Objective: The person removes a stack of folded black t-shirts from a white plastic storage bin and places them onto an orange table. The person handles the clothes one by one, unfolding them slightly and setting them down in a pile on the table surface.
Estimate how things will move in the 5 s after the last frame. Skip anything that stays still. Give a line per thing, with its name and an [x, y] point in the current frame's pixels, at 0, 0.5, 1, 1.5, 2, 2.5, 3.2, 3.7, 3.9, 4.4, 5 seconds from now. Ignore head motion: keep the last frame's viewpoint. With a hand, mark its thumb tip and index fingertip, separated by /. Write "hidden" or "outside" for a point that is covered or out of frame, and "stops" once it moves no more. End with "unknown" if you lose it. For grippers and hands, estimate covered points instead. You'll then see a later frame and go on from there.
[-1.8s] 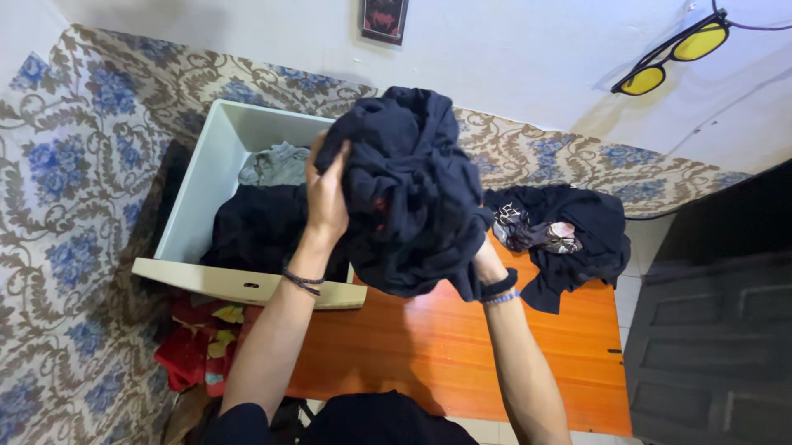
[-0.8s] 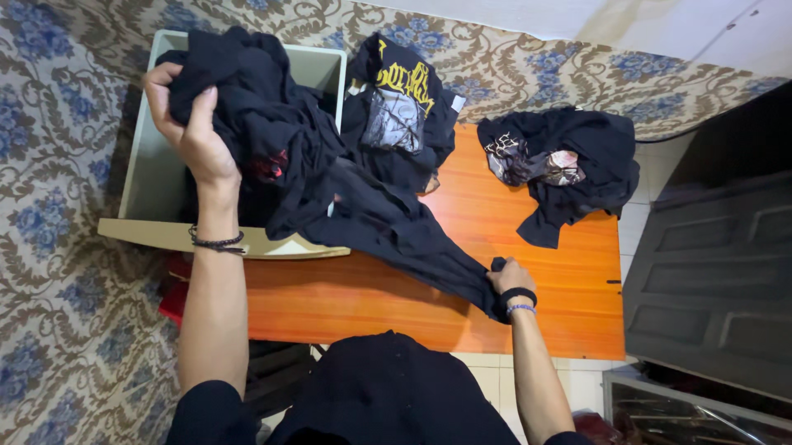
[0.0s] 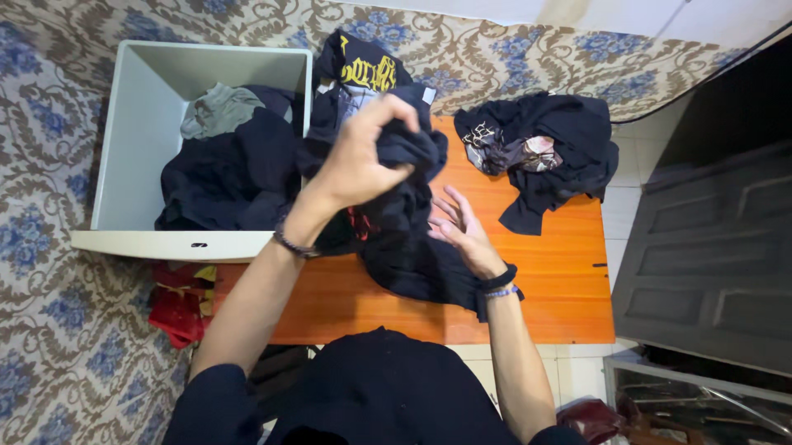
black t-shirt with red print: [390, 173] [469, 194] [624, 180] [673, 205] [651, 191] [663, 134] [724, 88] [621, 91] [596, 103] [578, 114] [564, 110]
left hand: [413, 159]/[408, 129] [454, 139]/[453, 110] [434, 111]/[428, 84] [490, 223]/[519, 146] [521, 156]/[529, 128] [666, 140]/[678, 115] [578, 106]/[590, 89] [547, 38]/[560, 32] [529, 50]/[538, 45] [560, 141]/[536, 94] [422, 131]/[426, 122]
right hand: [442, 226]/[447, 189] [551, 187]/[556, 176] outside/[790, 181] outside outside [637, 175]/[673, 148] outside [690, 89]/[711, 68] [665, 104]/[687, 84] [561, 137]/[599, 111] [539, 117]/[576, 87]

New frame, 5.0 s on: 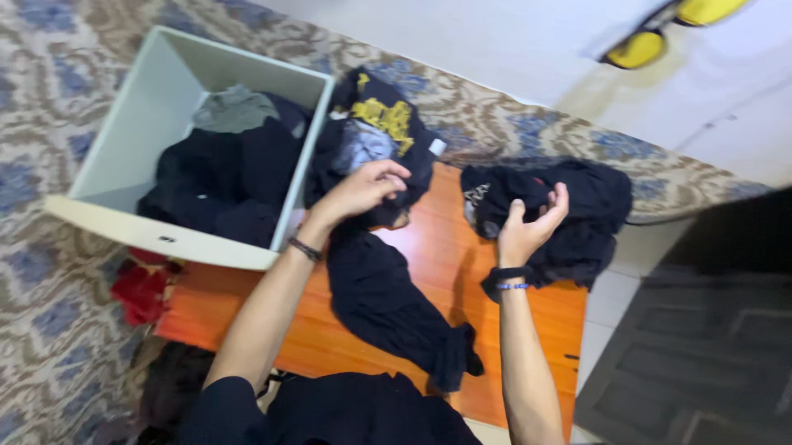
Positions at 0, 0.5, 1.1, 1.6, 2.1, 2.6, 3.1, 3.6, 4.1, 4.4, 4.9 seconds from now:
black t-shirt with white and yellow print: [223, 171] [217, 177] [231, 124] [223, 80] [320, 108] [199, 115] [382, 91] [354, 131] [351, 131] [341, 131] [325, 130]
left hand: [400, 186]/[408, 179] [274, 165]/[251, 147] [236, 51]/[253, 76] [198, 75]/[219, 58] [281, 166]/[293, 151] [275, 98]/[287, 55] [392, 65]/[385, 9] [373, 150]/[346, 115] [370, 142]/[350, 120] [363, 148]/[342, 118] [269, 154]/[257, 126]
right hand: [518, 203]/[559, 184] [367, 197]/[388, 168] [283, 133]/[284, 110] [310, 68]/[305, 49] [367, 84]/[352, 65] [324, 148]/[321, 99] [455, 121]/[466, 110] [372, 183]/[398, 146] [355, 206]/[381, 164] [365, 201]/[374, 177] [342, 196]/[347, 176]

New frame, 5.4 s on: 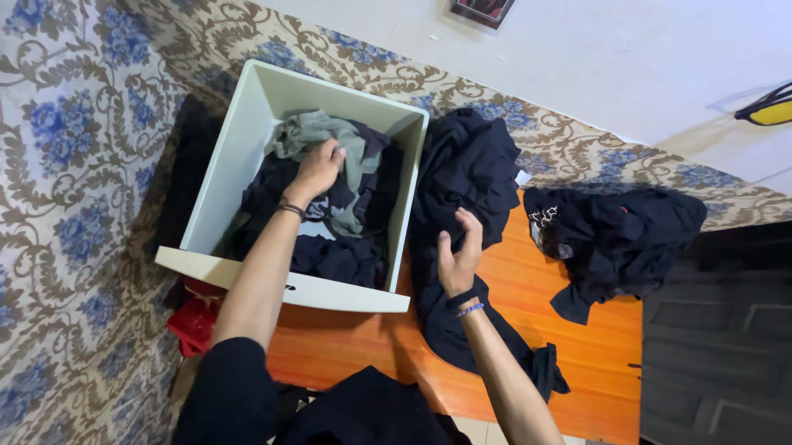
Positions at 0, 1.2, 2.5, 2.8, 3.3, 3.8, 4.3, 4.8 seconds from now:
gray-green garment: [324, 146] [757, 211] [538, 205] [537, 225] stops
charcoal t-shirt with gray lettering: [278, 183] [278, 183] [319, 169] [306, 168] [386, 174] [758, 241] outside [583, 156]
left hand: [343, 148]/[338, 141] [541, 181]/[537, 168] [319, 186]/[293, 154] [314, 190]/[306, 170] [379, 116]/[395, 112] [657, 159]/[673, 140] [604, 210]/[609, 169] [528, 190]/[531, 156]
right hand: [446, 232]/[458, 215] outside [487, 230]/[505, 213] [496, 235]/[516, 222] [488, 211]/[514, 190] [591, 192]/[614, 159] outside [586, 173]/[594, 155]

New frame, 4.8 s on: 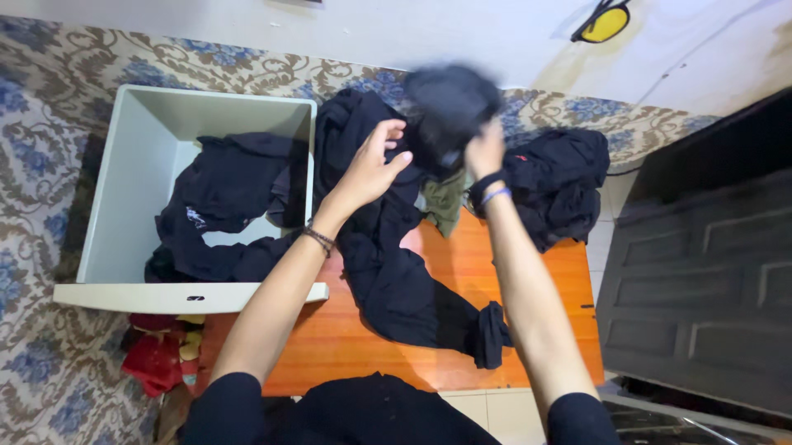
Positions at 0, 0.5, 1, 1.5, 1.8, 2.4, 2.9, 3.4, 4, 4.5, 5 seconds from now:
charcoal t-shirt with gray lettering: [448, 114] [428, 142] [418, 152] [373, 167] stops
navy-black t-shirt: [235, 177] [235, 177] [235, 177] [235, 177] [235, 177] [228, 180] [219, 173] [327, 96] [359, 100] [328, 117] [259, 105]
left hand: [408, 157]/[401, 126] [382, 180]/[335, 131] [387, 183]/[352, 137] [370, 179]/[353, 141] [281, 160]/[280, 148] [208, 161]/[202, 157] [213, 39]/[233, 49] [278, 164]/[269, 75] [222, 129]/[213, 111] [187, 104]/[184, 75] [207, 16]/outside
right hand: [481, 134]/[483, 116] [415, 183]/[426, 160] [409, 201]/[417, 181] [420, 169]/[430, 148] [348, 169]/[348, 144] [330, 194]/[328, 170] [274, 137]/[263, 118] outside [577, 27]/[545, 9] [575, 47]/[544, 35] [371, 132]/[356, 87]

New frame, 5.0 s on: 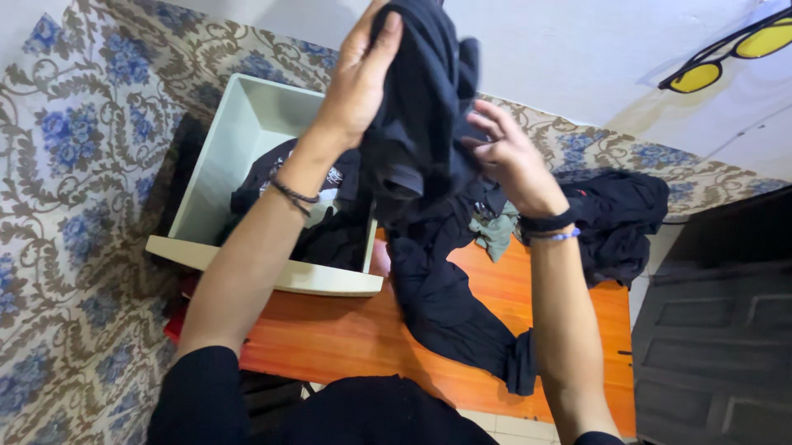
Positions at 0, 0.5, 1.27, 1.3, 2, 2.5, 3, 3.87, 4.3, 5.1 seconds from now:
black t-shirt with white and yellow print: [442, 166] [442, 166] [442, 166] [442, 166] [442, 166] [442, 166] [442, 166] [442, 166] [442, 166] [457, 151]
navy-black t-shirt: [421, 105] [543, 103] [520, 182] [520, 181] [510, 174] [510, 174] [510, 174] [510, 174] [510, 174] hidden
black t-shirt with white face print: [282, 171] [282, 171] [282, 171] [282, 171] [282, 171] [304, 172] [332, 97] [650, 110] [529, 144] [541, 145]
left hand: [392, 23]/outside [524, 18]/[537, 5] [488, 191]/[496, 173] [486, 190]/[494, 174] [330, 158]/[329, 146] [292, 208]/[278, 179] [349, 149]/[345, 132] [471, 156]/[466, 125] [442, 199]/[408, 148] [450, 174]/[423, 138]
right hand: [487, 146]/[476, 103] [595, 110]/[603, 84] [496, 194]/[507, 190] [488, 202]/[503, 195] [530, 198]/[544, 183] [506, 212]/[524, 193] [451, 197]/[475, 163] [630, 135]/[657, 122] [502, 188]/[515, 175] [489, 183]/[507, 171]

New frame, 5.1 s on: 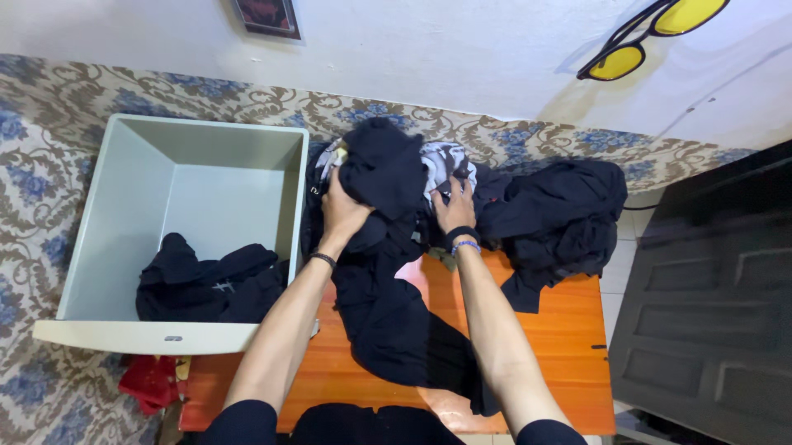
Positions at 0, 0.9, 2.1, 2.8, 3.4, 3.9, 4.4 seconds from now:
black t-shirt with white and yellow print: [377, 173] [458, 192] [408, 199] [356, 206] stops
black t-shirt with gray and red graphic: [210, 287] [210, 287] [210, 287] [228, 292] [21, 269] [154, 259] [82, 275]
left hand: [378, 196]/[344, 161] [437, 185]/[448, 147] [351, 226]/[353, 196] [223, 290]/[226, 270] [166, 219]/[176, 183] [227, 206]/[209, 193] [125, 137]/[121, 158]
right hand: [434, 192]/[452, 175] [468, 244]/[476, 244] [464, 189]/[486, 151] [397, 264]/[414, 236] [299, 268]/[318, 210] [319, 231]/[320, 224] [356, 211]/[359, 211]

